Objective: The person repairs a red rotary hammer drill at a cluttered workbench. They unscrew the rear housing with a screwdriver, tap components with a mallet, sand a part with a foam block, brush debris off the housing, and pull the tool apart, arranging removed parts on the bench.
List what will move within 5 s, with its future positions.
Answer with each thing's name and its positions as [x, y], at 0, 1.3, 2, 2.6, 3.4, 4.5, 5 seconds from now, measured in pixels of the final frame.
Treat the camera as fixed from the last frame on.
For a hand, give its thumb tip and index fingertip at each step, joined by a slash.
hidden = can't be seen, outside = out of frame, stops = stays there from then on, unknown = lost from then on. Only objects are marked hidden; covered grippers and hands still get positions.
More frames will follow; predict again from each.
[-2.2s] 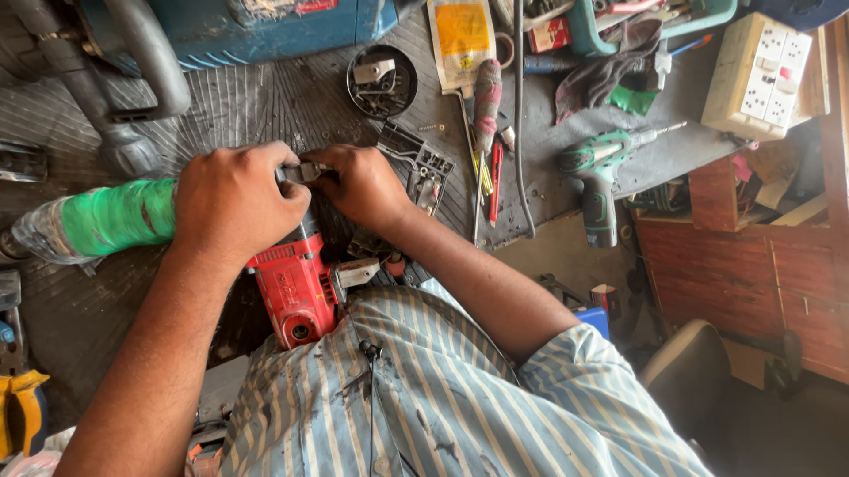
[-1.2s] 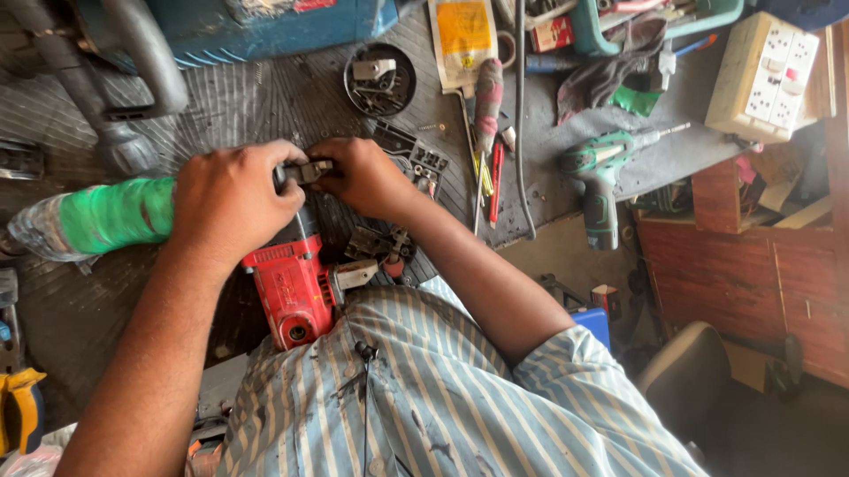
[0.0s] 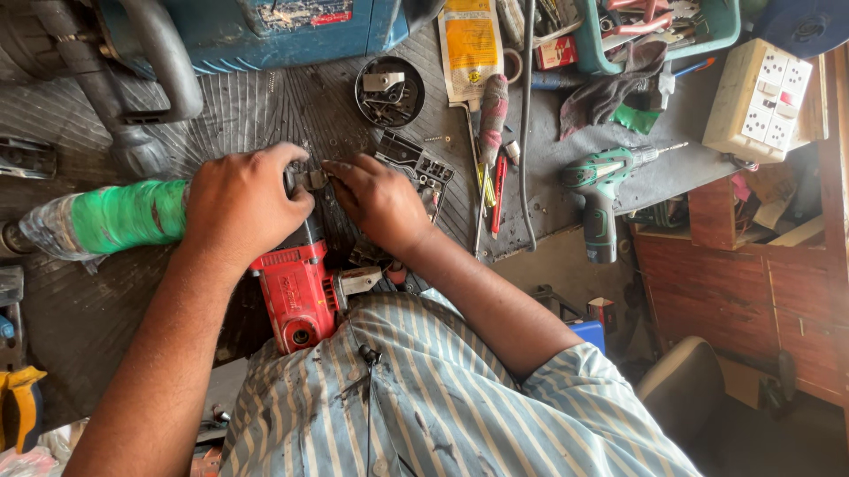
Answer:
red rotary hammer drill with green-taped nose: [287, 249] [289, 250] [291, 252] [291, 252] [289, 253] [285, 278] [289, 266]
grey plastic bracket piece: [313, 178] [317, 174] [312, 165] [307, 162] [383, 106] [392, 115] [389, 114]
left hand: [305, 191]/[301, 154] [304, 184]/[300, 166] [304, 189]/[298, 156] [298, 187]/[286, 136] [298, 183]/[297, 169] [256, 218]/[270, 200] [282, 194]/[284, 186]
right hand: [336, 188]/[326, 164] [338, 183]/[324, 158] [339, 168]/[316, 153] [337, 155]/[310, 147] [403, 121]/[393, 93] [298, 194]/[288, 180] [421, 97]/[394, 79]

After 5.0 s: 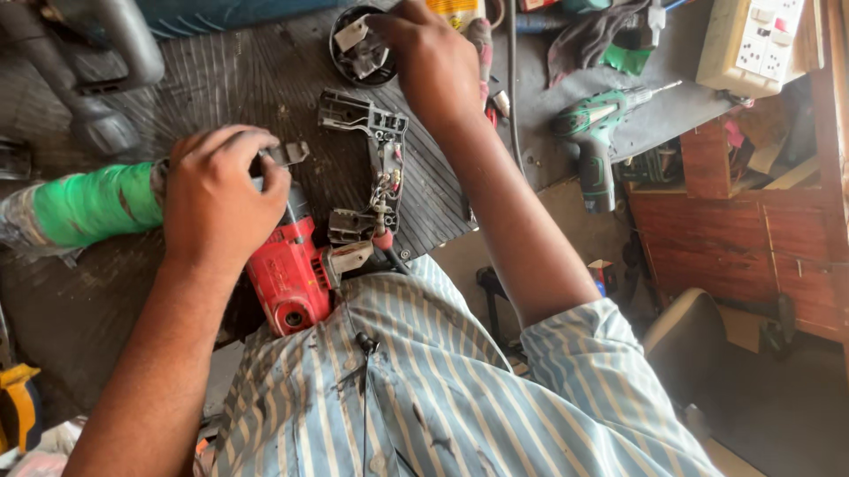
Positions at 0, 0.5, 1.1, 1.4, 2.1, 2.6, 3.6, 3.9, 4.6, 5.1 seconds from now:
red rotary hammer drill with green-taped nose: [281, 233] [280, 233] [282, 236] [285, 224] [287, 224] [253, 194] [261, 203] [257, 201] [271, 199] [269, 212]
handle housing half with switch and wiring: [386, 166] [386, 166] [459, 183] [468, 175] [437, 156] stops
beige plastic bracket piece: [349, 257] [349, 257] [349, 257] [349, 257] [346, 245] [355, 244] [351, 229] [353, 214] [377, 62] [375, 47]
left hand: [265, 156]/[266, 148] [269, 161]/[271, 150] [265, 169]/[267, 162] [274, 150]/[270, 140] [274, 145]/[268, 126] [346, 266]/[324, 248] [326, 245]/[331, 221] [336, 237]/[336, 197] [298, 228]/[286, 193] [283, 144]/[228, 74]
right hand: [402, 44]/[372, 24] [415, 96]/[409, 70] [375, 276]/[377, 230] [362, 263]/[372, 213] [359, 253]/[350, 231] [378, 242]/[357, 228] [380, 232]/[356, 216] [367, 212]/[345, 196] [392, 48]/[403, 16] [340, 205]/[330, 189]

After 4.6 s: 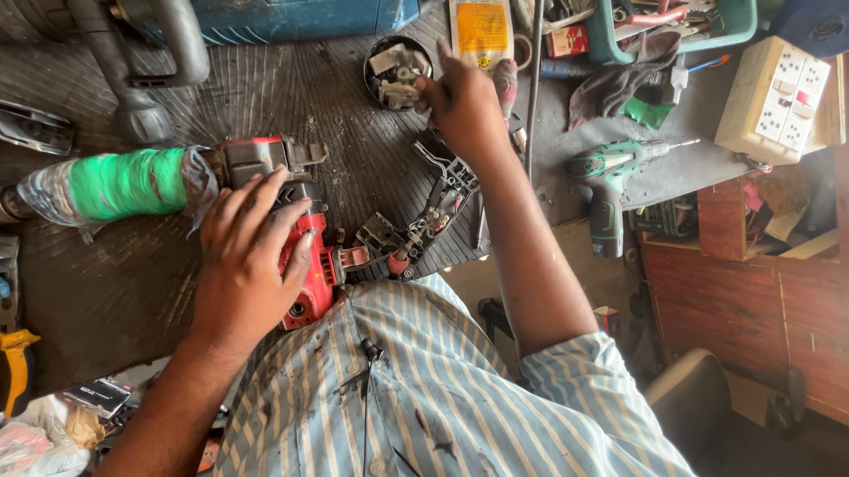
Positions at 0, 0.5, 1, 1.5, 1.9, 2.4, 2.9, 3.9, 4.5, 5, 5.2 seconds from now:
red rotary hammer drill with green-taped nose: [285, 205] [281, 217] [279, 241] [281, 251] [287, 244] [286, 244] [287, 244] [277, 230] [280, 230] [282, 228] [271, 233]
handle housing half with switch and wiring: [447, 196] [447, 196] [447, 196] [447, 196] [447, 196] [447, 196] [447, 196] [426, 201] [435, 232] stops
left hand: [306, 236]/[300, 201] [305, 155]/[263, 85] [296, 181]/[254, 162] [289, 189]/[250, 171] [300, 179]/[264, 162] [299, 178]/[261, 166] [297, 179]/[262, 168] [282, 359]/[253, 273] [285, 345]/[264, 274] [209, 320]/[162, 270] [252, 353]/[237, 290]
right hand: [420, 78]/[434, 51] [350, 219]/[343, 202] [348, 223]/[326, 184] [340, 198]/[332, 189] [389, 101]/[387, 71] [338, 251]/[353, 235] [357, 180]/[361, 172] [376, 279]/[374, 220] [359, 317]/[372, 278] [294, 341]/[312, 264] [292, 343]/[302, 261]

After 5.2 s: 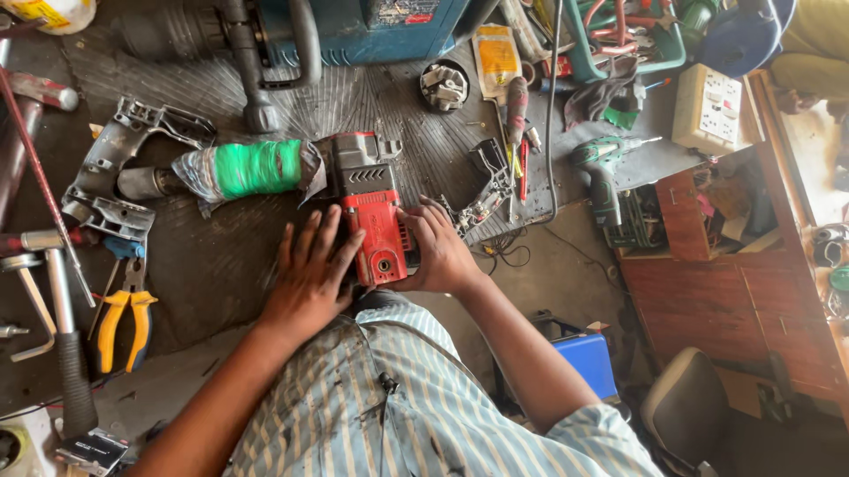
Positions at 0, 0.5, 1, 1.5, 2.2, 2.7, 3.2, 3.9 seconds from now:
red rotary hammer drill with green-taped nose: [367, 193] [380, 187] [408, 164] [399, 157] [402, 184] [402, 184] [402, 184] [417, 212]
handle housing half with switch and wiring: [488, 193] [449, 215] [491, 163] [467, 151] [451, 149] stops
long red-sleeved screwdriver: [37, 170] [37, 170] hidden hidden [51, 152] [74, 160] [487, 7] [533, 9]
left hand: [359, 285]/[370, 213] [408, 209]/[414, 151] [435, 202]/[414, 103] [430, 182]/[403, 130] [98, 208]/[78, 205] [62, 197]/[87, 195] [434, 86]/[409, 48] [476, 127]/[470, 119]
right hand: [382, 286]/[399, 209] [447, 261]/[455, 146] [465, 252]/[470, 195] [498, 182]/[480, 175] [490, 194]/[523, 165] [512, 211]/[543, 185] [487, 189]/[518, 124] [465, 223]/[473, 176]

